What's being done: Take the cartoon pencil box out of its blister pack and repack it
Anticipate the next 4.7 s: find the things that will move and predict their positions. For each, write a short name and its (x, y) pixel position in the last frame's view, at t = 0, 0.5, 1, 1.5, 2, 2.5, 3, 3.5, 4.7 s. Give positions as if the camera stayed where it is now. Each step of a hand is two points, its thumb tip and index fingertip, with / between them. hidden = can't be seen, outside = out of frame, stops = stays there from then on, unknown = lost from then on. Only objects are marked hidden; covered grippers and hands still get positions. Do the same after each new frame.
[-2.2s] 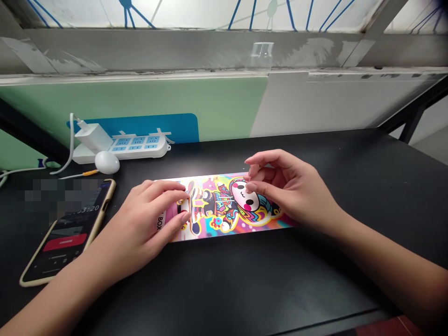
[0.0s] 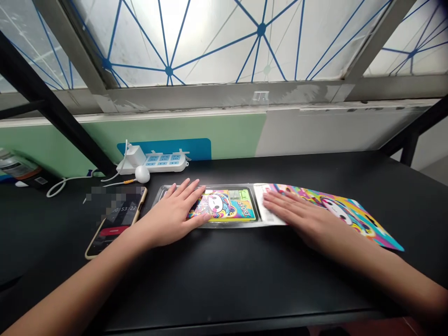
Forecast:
colorful cartoon backing card: (326, 213) (258, 257) (240, 253) stops
clear plastic blister tray: (216, 205) (219, 196) (215, 194) (217, 196) (217, 194) (218, 194) (220, 199) stops
green cartoon pencil box: (214, 204) (217, 194) (215, 194) (217, 195) (218, 193) (216, 192) (217, 202) (232, 260) (247, 264)
left hand: (209, 215)/(205, 188) (201, 185)/(207, 183) (203, 202)/(208, 190) (207, 206)/(209, 189) (204, 203)/(203, 184) (202, 200)/(197, 179) (187, 218)/(183, 200) (189, 295)/(183, 249) (184, 286)/(186, 250)
right hand: (292, 215)/(266, 202) outside/(180, 290) (240, 201)/(226, 193) (251, 186)/(238, 180) (236, 199)/(231, 188) (232, 204)/(231, 183) (254, 206)/(245, 189) (280, 281)/(266, 256) (299, 290)/(296, 241)

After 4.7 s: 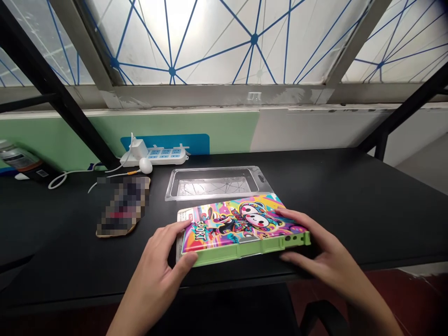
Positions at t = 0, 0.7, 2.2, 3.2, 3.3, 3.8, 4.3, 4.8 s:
colorful cartoon backing card: (234, 213) (234, 213) (234, 213) (234, 213) (234, 213) (234, 213) (236, 222) (235, 222)
green cartoon pencil box: (244, 231) (238, 231) (235, 225) (230, 184) (223, 168) (217, 181) (224, 182) (210, 182)
left hand: (192, 248)/(191, 224) (196, 254)/(181, 214) (180, 241)/(181, 212) (196, 213)/(180, 174) (195, 188)/(184, 159) (195, 193)/(187, 175) (213, 183)/(213, 172) (201, 183)/(200, 178)
right hand: (286, 249)/(284, 213) (245, 218)/(239, 207) (276, 261)/(273, 213) (271, 201)/(274, 171) (259, 184)/(261, 159) (243, 196)/(238, 178) (231, 265)/(204, 229) (229, 262)/(205, 229)

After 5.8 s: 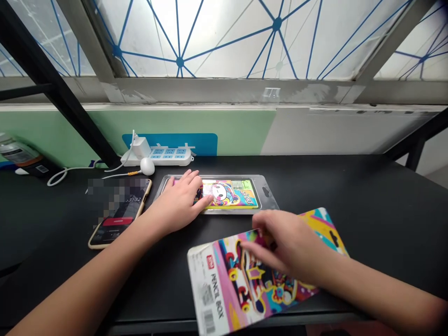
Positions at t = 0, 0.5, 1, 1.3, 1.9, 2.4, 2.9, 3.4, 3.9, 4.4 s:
colorful cartoon backing card: (270, 271) (311, 208) (319, 208) (323, 207) (298, 216) (264, 213) (250, 214) (253, 218) (243, 216) (242, 200)
clear plastic blister tray: (216, 194) (218, 203) (219, 203) (219, 202) (247, 213) (240, 218) hidden hidden hidden hidden
green cartoon pencil box: (213, 194) (216, 202) (217, 202) (217, 201) (232, 212) (201, 215) hidden hidden hidden hidden
left hand: (213, 196)/(204, 189) (218, 205)/(214, 189) (219, 206)/(217, 188) (220, 206)/(218, 189) (219, 182)/(220, 171) (186, 169)/(200, 171) (215, 198)/(217, 192) (221, 205)/(221, 194) (219, 205)/(218, 191) (214, 198)/(217, 176)
right hand: (245, 235)/(253, 227) (287, 188)/(293, 194) (279, 193)/(281, 190) (283, 191)/(286, 188) (248, 201)/(245, 190) (235, 218)/(232, 187) (233, 286)/(211, 234) (237, 268)/(217, 234) (264, 232)/(257, 224) (278, 205)/(277, 199)

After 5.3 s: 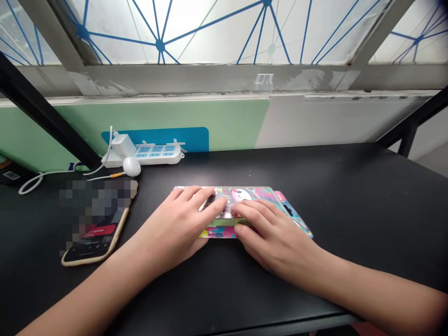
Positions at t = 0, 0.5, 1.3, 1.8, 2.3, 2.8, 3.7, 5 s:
colorful cartoon backing card: (239, 220) (233, 220) (249, 190) (245, 204) (231, 210) (235, 209) (321, 214) (238, 270)
clear plastic blister tray: (234, 210) (231, 212) (240, 209) (230, 226) hidden hidden (214, 216) (222, 198)
green cartoon pencil box: (230, 204) (226, 207) (233, 209) (226, 226) hidden hidden (216, 211) (216, 193)
left hand: (202, 223)/(223, 205) (215, 228)/(213, 190) (218, 216)/(215, 179) (211, 229)/(205, 223) (225, 251)/(212, 210) (226, 242)/(214, 191) (222, 233)/(212, 189) (212, 202)/(208, 180)
right hand: (245, 229)/(238, 231) (236, 248)/(225, 205) (252, 220)/(250, 194) (246, 243)/(231, 224) (235, 249)/(221, 216) (246, 261)/(226, 217) (288, 229)/(266, 206) (188, 294)/(173, 252)

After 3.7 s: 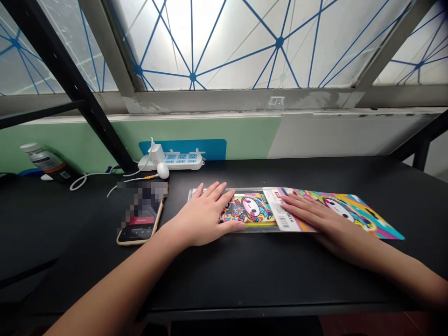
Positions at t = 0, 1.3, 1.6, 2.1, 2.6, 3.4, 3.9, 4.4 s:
colorful cartoon backing card: (330, 212) (252, 236) (246, 233) (243, 223) stops
clear plastic blister tray: (242, 210) (242, 196) (241, 193) (245, 192) (238, 189) stops
green cartoon pencil box: (239, 209) (238, 195) (237, 194) (240, 192) (236, 189) (255, 238) (264, 245) (270, 249)
left hand: (247, 225)/(234, 191) (236, 201)/(230, 184) (234, 200)/(229, 183) (234, 198)/(227, 181) (217, 198)/(212, 185) (209, 258)/(211, 225) (209, 259)/(201, 212) (209, 264)/(198, 216)
right hand: (302, 228)/(283, 207) (222, 270)/(206, 239) (214, 259)/(213, 238) (256, 199)/(254, 185) (269, 199)/(269, 190) (289, 268)/(288, 226) (295, 215)/(292, 214) (324, 223)/(311, 218)

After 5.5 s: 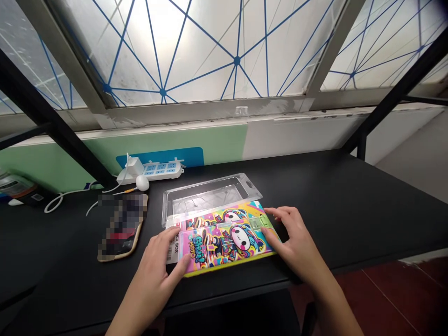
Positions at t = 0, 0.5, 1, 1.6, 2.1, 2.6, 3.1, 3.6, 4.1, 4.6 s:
colorful cartoon backing card: (221, 227) (221, 227) (221, 227) (221, 227) (221, 227) (221, 227) (221, 227) (213, 228) (233, 230) (242, 236)
clear plastic blister tray: (211, 197) (211, 197) (211, 197) (211, 197) (211, 197) (211, 197) (211, 197) (210, 192) (194, 188) (194, 190)
green cartoon pencil box: (230, 244) (226, 239) (224, 232) (217, 233) (219, 232) (216, 214) (206, 189) (204, 191) (190, 188) (190, 189)
left hand: (183, 253)/(181, 232) (187, 261)/(173, 219) (186, 257)/(171, 217) (168, 258)/(174, 226) (147, 248)/(165, 221) (179, 241)/(165, 203) (185, 204)/(177, 185) (195, 200)/(190, 184) (196, 189)/(191, 177) (195, 191)/(192, 179)
right hand: (265, 226)/(264, 212) (219, 229)/(216, 219) (215, 221)/(217, 217) (257, 304)/(244, 257) (263, 239)/(257, 217) (260, 220)/(255, 197) (240, 192)/(235, 180) (225, 225)/(216, 218) (213, 262)/(202, 232) (225, 218)/(232, 214)

